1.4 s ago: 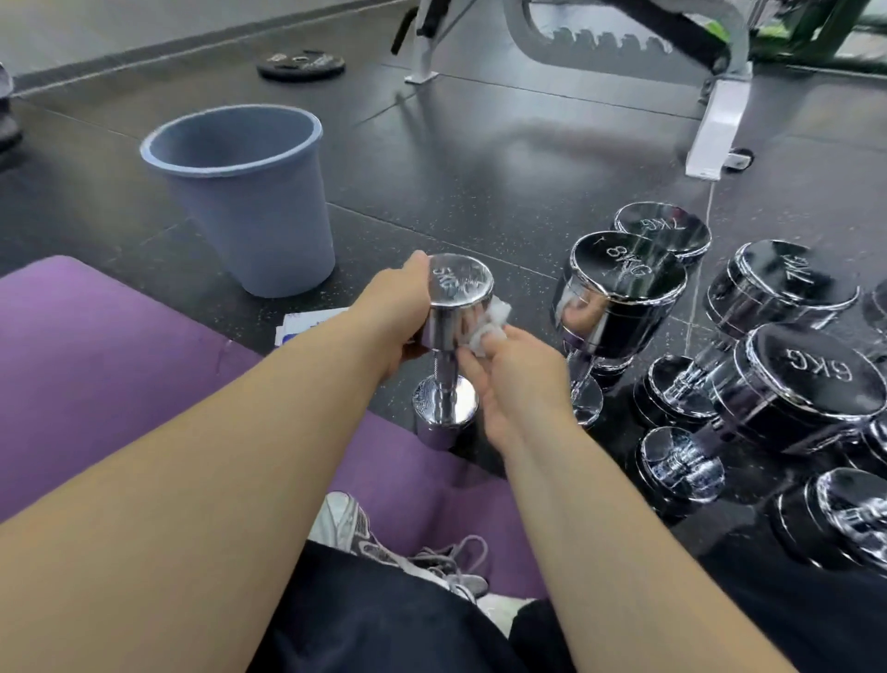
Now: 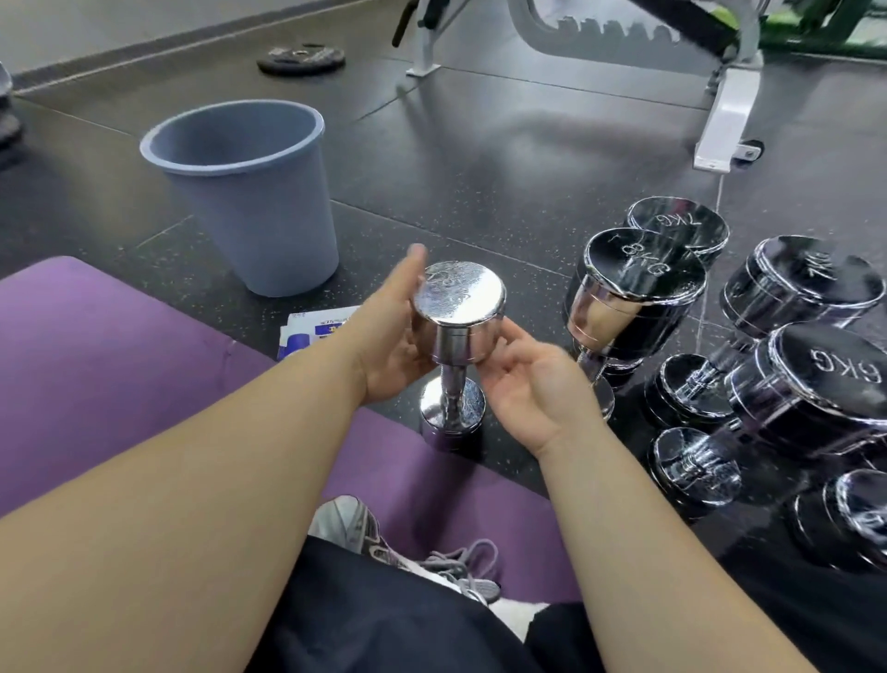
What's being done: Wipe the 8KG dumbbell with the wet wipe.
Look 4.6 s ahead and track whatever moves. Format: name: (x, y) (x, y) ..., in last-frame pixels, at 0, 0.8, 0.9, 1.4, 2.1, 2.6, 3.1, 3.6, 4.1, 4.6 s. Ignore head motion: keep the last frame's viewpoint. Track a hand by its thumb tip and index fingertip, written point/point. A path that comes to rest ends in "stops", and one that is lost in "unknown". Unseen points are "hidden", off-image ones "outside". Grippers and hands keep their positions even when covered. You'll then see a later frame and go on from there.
small chrome dumbbell: (455, 354) (445, 313) (449, 310) (470, 332) (456, 339) (479, 346) (459, 340) (433, 337) (446, 333) (443, 341)
white wet wipe: hidden (423, 319) (432, 320) (463, 324) (451, 307) (486, 313) (461, 309) (431, 336) (468, 341) (468, 341)
left hand: (429, 253)/(461, 297) (474, 354)/(442, 341) (466, 357)/(442, 336) (479, 363)/(477, 361) (439, 322)/(450, 329) (464, 333)/(461, 346) (448, 333)/(456, 330) (425, 350)/(420, 367) (447, 405)/(454, 383) (415, 428)/(426, 381)
right hand: (483, 364)/(476, 319) (454, 354)/(442, 329) (458, 348)/(442, 330) (483, 346)/(474, 340) (464, 308)/(466, 323) (503, 337)/(495, 341) (472, 331)/(469, 336) (435, 371)/(428, 377) (436, 420)/(446, 388) (423, 426)/(443, 388)

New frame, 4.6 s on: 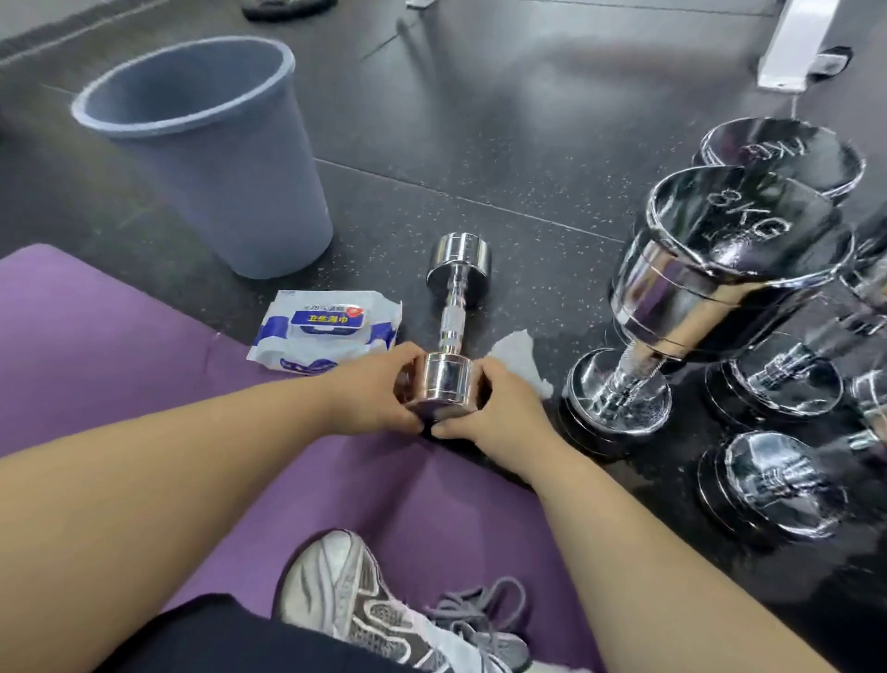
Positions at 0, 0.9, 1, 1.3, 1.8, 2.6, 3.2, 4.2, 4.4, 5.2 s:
small chrome dumbbell: (452, 327) (436, 282) (426, 282) (415, 288) (424, 277) (423, 280) (424, 280) (424, 278) (428, 290) (424, 277)
white wet wipe: (518, 359) (495, 322) (491, 317) (346, 176) (459, 159) (427, 267) (375, 269) (457, 295) (478, 273) (415, 287)
left hand: (421, 436)/(433, 376) (421, 193)/(435, 233) (380, 187)/(407, 223) (337, 200)/(387, 209) (379, 208)/(405, 204) (382, 229)/(414, 180) (371, 219)/(367, 206) (439, 294)/(440, 286) (387, 250)/(393, 244) (426, 309)/(438, 290)
right hand: (431, 433)/(454, 384) (512, 375)/(498, 361) (519, 295)/(508, 284) (382, 208)/(345, 204) (455, 200)/(429, 176) (451, 276)/(458, 234) (469, 283)/(445, 257) (452, 303)/(447, 292) (480, 278)/(480, 256) (407, 292)/(407, 285)

